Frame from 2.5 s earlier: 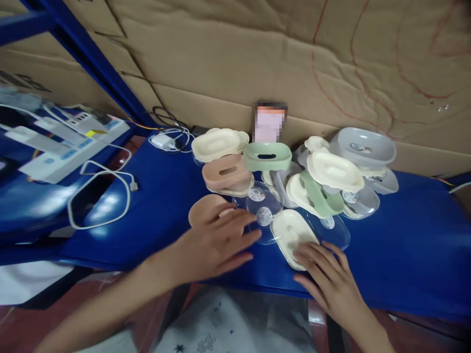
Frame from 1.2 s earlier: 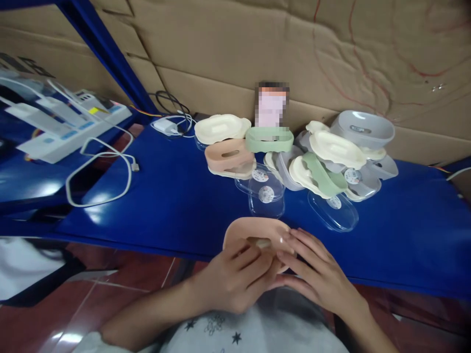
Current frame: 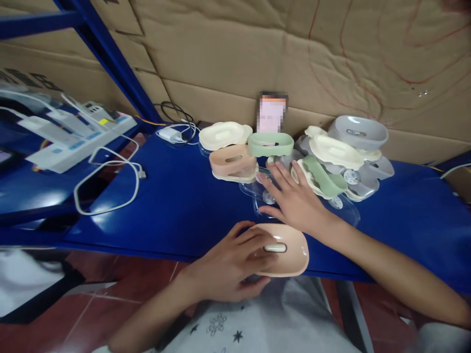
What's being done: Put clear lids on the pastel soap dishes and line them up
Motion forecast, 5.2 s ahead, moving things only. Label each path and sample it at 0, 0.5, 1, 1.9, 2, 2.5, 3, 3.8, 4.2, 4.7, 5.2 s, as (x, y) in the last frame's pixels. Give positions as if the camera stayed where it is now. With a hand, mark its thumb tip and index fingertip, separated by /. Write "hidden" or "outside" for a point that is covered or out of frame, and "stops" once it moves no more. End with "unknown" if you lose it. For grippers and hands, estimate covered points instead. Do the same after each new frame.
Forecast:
pink soap dish: (277, 250) (278, 248) (277, 247) (278, 254) (277, 255) (313, 261) (349, 244) (404, 218) stops
cream soap dish base: (276, 250) (280, 245) (278, 244) hidden hidden hidden hidden (406, 227) (406, 227) hidden hidden
clear lid with sticker: (258, 183) (267, 196) (274, 197) (278, 248) (277, 249) (316, 258) (354, 240) (409, 213) stops
clear lid with sticker: (266, 201) (266, 201) (266, 201) (266, 201) (266, 201) (266, 201) (274, 219) (293, 215) (296, 214) (295, 214) (256, 195)
pink soap dish: (233, 160) (233, 160) (233, 160) (233, 160) (233, 160) (233, 160) (233, 160) (240, 177) (240, 175) (235, 211) (257, 245)
cream soap dish base: (237, 176) (237, 176) (237, 176) (237, 176) (237, 176) (237, 176) (237, 176) (247, 193) (247, 194) (239, 231) (259, 269)
left hand: (267, 272)/(281, 264) (268, 276)/(280, 246) (265, 274)/(276, 241) (268, 290)/(280, 223) (268, 290)/(280, 223) (270, 264)/(278, 229) (262, 256)/(279, 251) (231, 189)/(231, 183) (231, 187)/(234, 182) (221, 232)/(227, 222) (240, 267)/(245, 263)
right hand: (261, 207)/(259, 177) (272, 213)/(260, 190) (281, 216)/(270, 194) (285, 281)/(277, 250) (283, 280)/(276, 253) (320, 283)/(319, 264) unknown

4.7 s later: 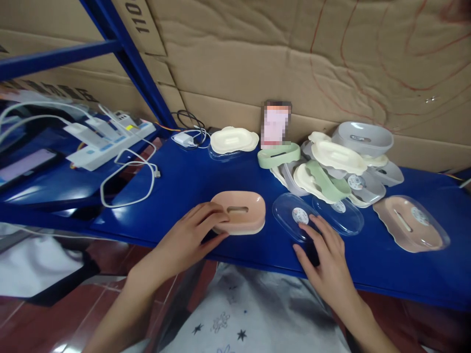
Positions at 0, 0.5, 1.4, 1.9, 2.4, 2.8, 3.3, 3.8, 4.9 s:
clear lid with sticker: (296, 217) (258, 196) (261, 193) (276, 225) (279, 228) (280, 230) (362, 226) (457, 222) (463, 226)
pink soap dish: (238, 211) (257, 244) (277, 234) (277, 232) (277, 235) (278, 235) (360, 231) (457, 227) (458, 230)
cream soap dish base: (241, 230) (258, 268) (275, 236) (277, 233) hidden hidden hidden hidden hidden
green soap dish: (279, 155) (279, 155) (279, 155) (279, 155) (279, 155) (279, 155) (279, 155) (279, 155) (282, 166)
left hand: (223, 229)/(229, 221) (239, 264)/(244, 260) (250, 209)/(265, 195) (268, 240)/(276, 222) (275, 256)/(280, 237) (274, 258)/(289, 238) (250, 169)/(258, 158) (255, 175)/(266, 167) (259, 187)/(265, 178)
right hand: (300, 246)/(300, 226) (283, 223)/(266, 201) (293, 259)/(281, 239) (297, 252)/(299, 225) (295, 246)/(290, 230) (289, 249)/(289, 226) unknown

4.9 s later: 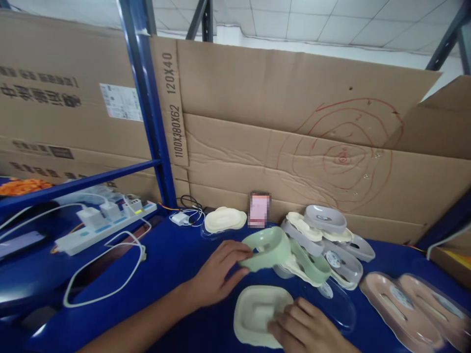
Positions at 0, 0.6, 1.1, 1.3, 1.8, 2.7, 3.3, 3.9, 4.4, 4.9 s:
green soap dish: (265, 248) (264, 300) (261, 299) (261, 298) (264, 311) (268, 324) (273, 329) (399, 248) (383, 255) (370, 257)
cream soap dish base: hidden (266, 326) (265, 320) (265, 317) (264, 311) hidden hidden hidden hidden hidden
clear lid with sticker: (331, 304) (331, 304) (331, 304) (331, 304) (342, 320) (269, 317) (272, 321) (399, 244) (383, 250) (371, 253)
green soap dish: (310, 264) (310, 264) (310, 264) (310, 264) (310, 264) (310, 264) (310, 264) (310, 264) (310, 264) (301, 254)
left hand: (246, 270)/(251, 261) (250, 326)/(248, 322) (254, 337)/(270, 292) (253, 334)/(272, 291) (251, 348)/(273, 284) outside/(277, 284) outside/(281, 289) (261, 329)/(278, 295) (258, 315)/(272, 294) (258, 310)/(271, 292)

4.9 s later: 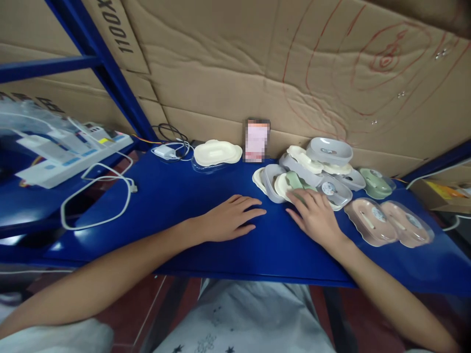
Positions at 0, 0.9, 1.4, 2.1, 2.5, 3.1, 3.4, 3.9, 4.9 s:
green soap dish: (297, 185) (286, 210) (282, 206) (270, 226) (272, 229) (272, 231) (273, 233) (277, 236) (274, 230)
cream soap dish base: (285, 188) (264, 224) (272, 234) (270, 246) (269, 229) (271, 231) (271, 231) (274, 235) (274, 230)
clear lid with sticker: (333, 190) (333, 190) (333, 190) (333, 190) (333, 190) (324, 201) (276, 230) (278, 231) (276, 224)
gray soap dish: (330, 151) (330, 151) (330, 151) (330, 151) (330, 151) (330, 151) (330, 151) (330, 151) (323, 236)
left hand: (254, 226)/(266, 214) (258, 239)/(255, 234) (253, 245)/(255, 245) (256, 251)/(266, 242) (257, 252)/(264, 244) (255, 250)/(271, 226) (255, 255)/(271, 204) (261, 260)/(278, 221) (266, 252)/(276, 215)
right hand: (290, 207)/(288, 196) (271, 248)/(267, 233) (292, 230)/(286, 210) (281, 246)/(271, 234) (303, 216)/(299, 203) (324, 218)/(321, 193) (287, 253)/(272, 225) (323, 196)/(326, 177) (318, 237)/(310, 220)

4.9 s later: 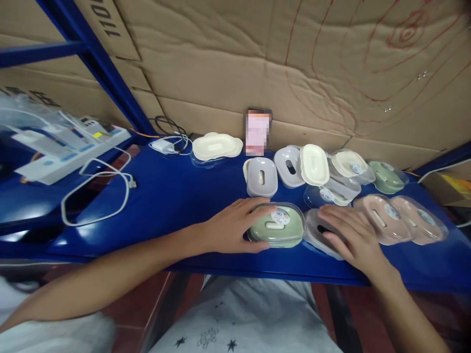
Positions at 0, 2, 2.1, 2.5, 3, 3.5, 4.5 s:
green soap dish: (276, 226) (177, 202) (165, 199) (171, 203) stops
clear lid with sticker: (278, 220) (174, 196) (163, 194) (169, 197) stops
gray soap dish: (328, 233) (339, 236) stops
gray soap dish: (261, 176) (261, 176) (261, 176) (261, 176) (270, 170) (280, 172) (265, 207)
cream soap dish base: (258, 176) (258, 176) (258, 176) (258, 176) (258, 176) (269, 187) (265, 221)
left hand: (267, 248)/(278, 211) (188, 211)/(190, 171) (219, 207)/(229, 177) (251, 196)/(261, 177) (255, 201)/(264, 187) (259, 206)/(267, 194) (258, 224)/(272, 203)

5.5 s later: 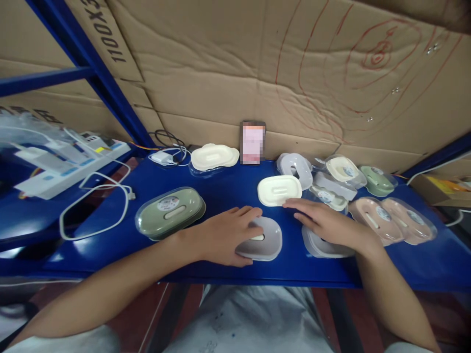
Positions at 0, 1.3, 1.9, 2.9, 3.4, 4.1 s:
gray soap dish: (260, 238) (268, 233) (269, 229) (268, 230) (247, 216) (217, 189)
cream soap dish base: (258, 238) (266, 231) (267, 229) (264, 230) (243, 212) (218, 191)
cream soap dish base: (280, 190) (280, 190) (280, 190) (280, 190) (280, 190) (267, 193)
clear lid with sticker: (327, 198) (306, 203) (270, 220) (267, 224) (247, 212) (216, 183)
left hand: (249, 261)/(256, 239) (262, 258)/(271, 223) (266, 254)/(265, 192) (257, 248)/(265, 210) (252, 240)/(269, 215) (247, 216)/(264, 201)
right hand: (296, 214)/(283, 205) (295, 218)/(289, 196) (283, 238)/(268, 218) (294, 277)/(269, 231) unknown

